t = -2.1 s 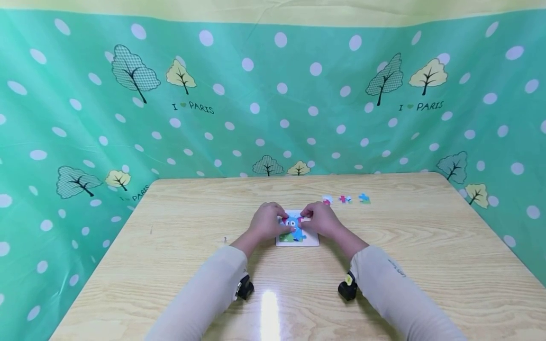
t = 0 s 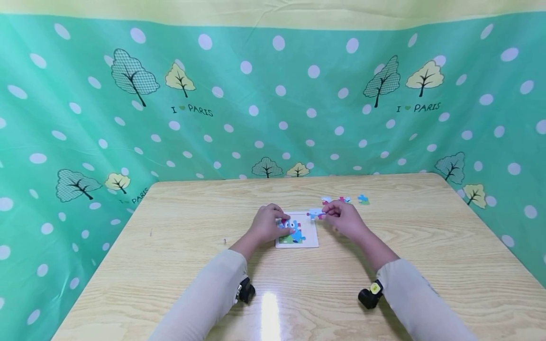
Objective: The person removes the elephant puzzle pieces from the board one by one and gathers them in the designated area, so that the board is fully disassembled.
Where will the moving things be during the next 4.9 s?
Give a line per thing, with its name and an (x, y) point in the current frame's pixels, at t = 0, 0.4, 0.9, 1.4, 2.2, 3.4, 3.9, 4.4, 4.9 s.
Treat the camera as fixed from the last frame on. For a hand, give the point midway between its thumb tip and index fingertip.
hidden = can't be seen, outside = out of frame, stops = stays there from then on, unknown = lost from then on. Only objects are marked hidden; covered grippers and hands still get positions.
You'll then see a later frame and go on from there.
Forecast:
light blue and pink puzzle piece: (317, 214) (323, 214) (327, 215) (333, 215) stops
right hand: (321, 217) (328, 216) (333, 217) (338, 217) (337, 218) (332, 216) (326, 215) (317, 216) (302, 221)

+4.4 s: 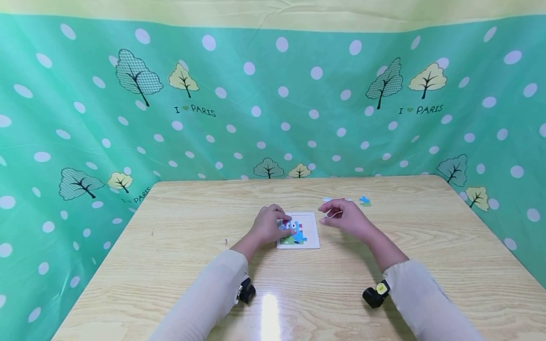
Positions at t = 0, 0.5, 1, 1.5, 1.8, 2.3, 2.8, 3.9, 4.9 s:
blue puzzle piece with elephant eye: (295, 226) (295, 226) (295, 226) (295, 227) (295, 227) (296, 227) (296, 227) (305, 224) (319, 225)
right hand: (319, 217) (304, 221) (296, 226) (294, 231) (294, 230) (294, 230) (294, 229) (305, 220) (320, 223)

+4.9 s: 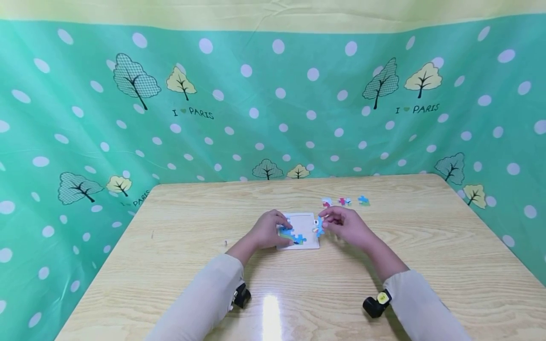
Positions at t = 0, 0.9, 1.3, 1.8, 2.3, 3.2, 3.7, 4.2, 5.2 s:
blue puzzle piece with elephant eye: (318, 225) (335, 222) (346, 218) (352, 216) stops
right hand: (319, 223) (337, 219) (348, 214) (353, 212) (356, 212) (353, 212) (351, 210) (346, 210) (329, 217)

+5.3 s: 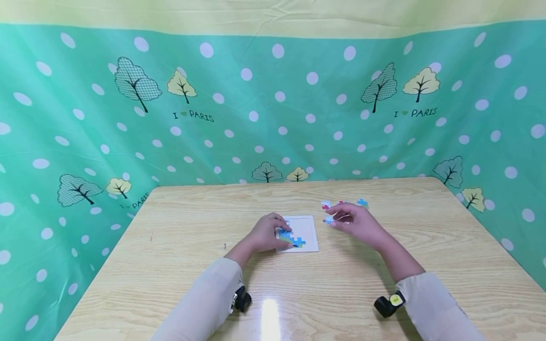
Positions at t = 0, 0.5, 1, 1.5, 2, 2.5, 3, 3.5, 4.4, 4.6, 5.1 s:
blue and green puzzle piece: (299, 242) (299, 242) (299, 242) (299, 242) (299, 242) (298, 242) (298, 242) (299, 241) (303, 237) (305, 236) (311, 233)
right hand: (327, 219) (319, 223) (310, 226) (301, 233) (297, 242) (297, 244) (297, 245) (297, 242) (306, 237) (308, 236) (315, 234)

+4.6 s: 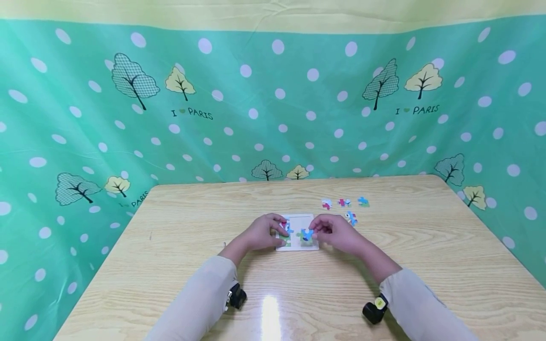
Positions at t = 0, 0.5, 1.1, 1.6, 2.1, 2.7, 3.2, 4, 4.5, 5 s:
blue and green puzzle piece: (305, 235) (312, 232) (321, 232) (332, 231) (344, 229) (359, 221) (368, 217) stops
right hand: (309, 235) (315, 233) (324, 232) (335, 231) (346, 228) (363, 221) (371, 218) stops

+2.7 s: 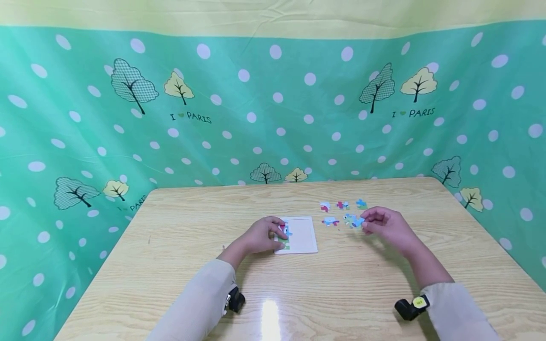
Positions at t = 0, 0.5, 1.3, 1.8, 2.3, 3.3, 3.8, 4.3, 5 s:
blue and green puzzle piece: (357, 223) (366, 219) stops
right hand: (361, 223) (369, 220) (371, 218) (372, 219) (372, 217) (365, 216) (355, 217) (345, 221) (325, 223)

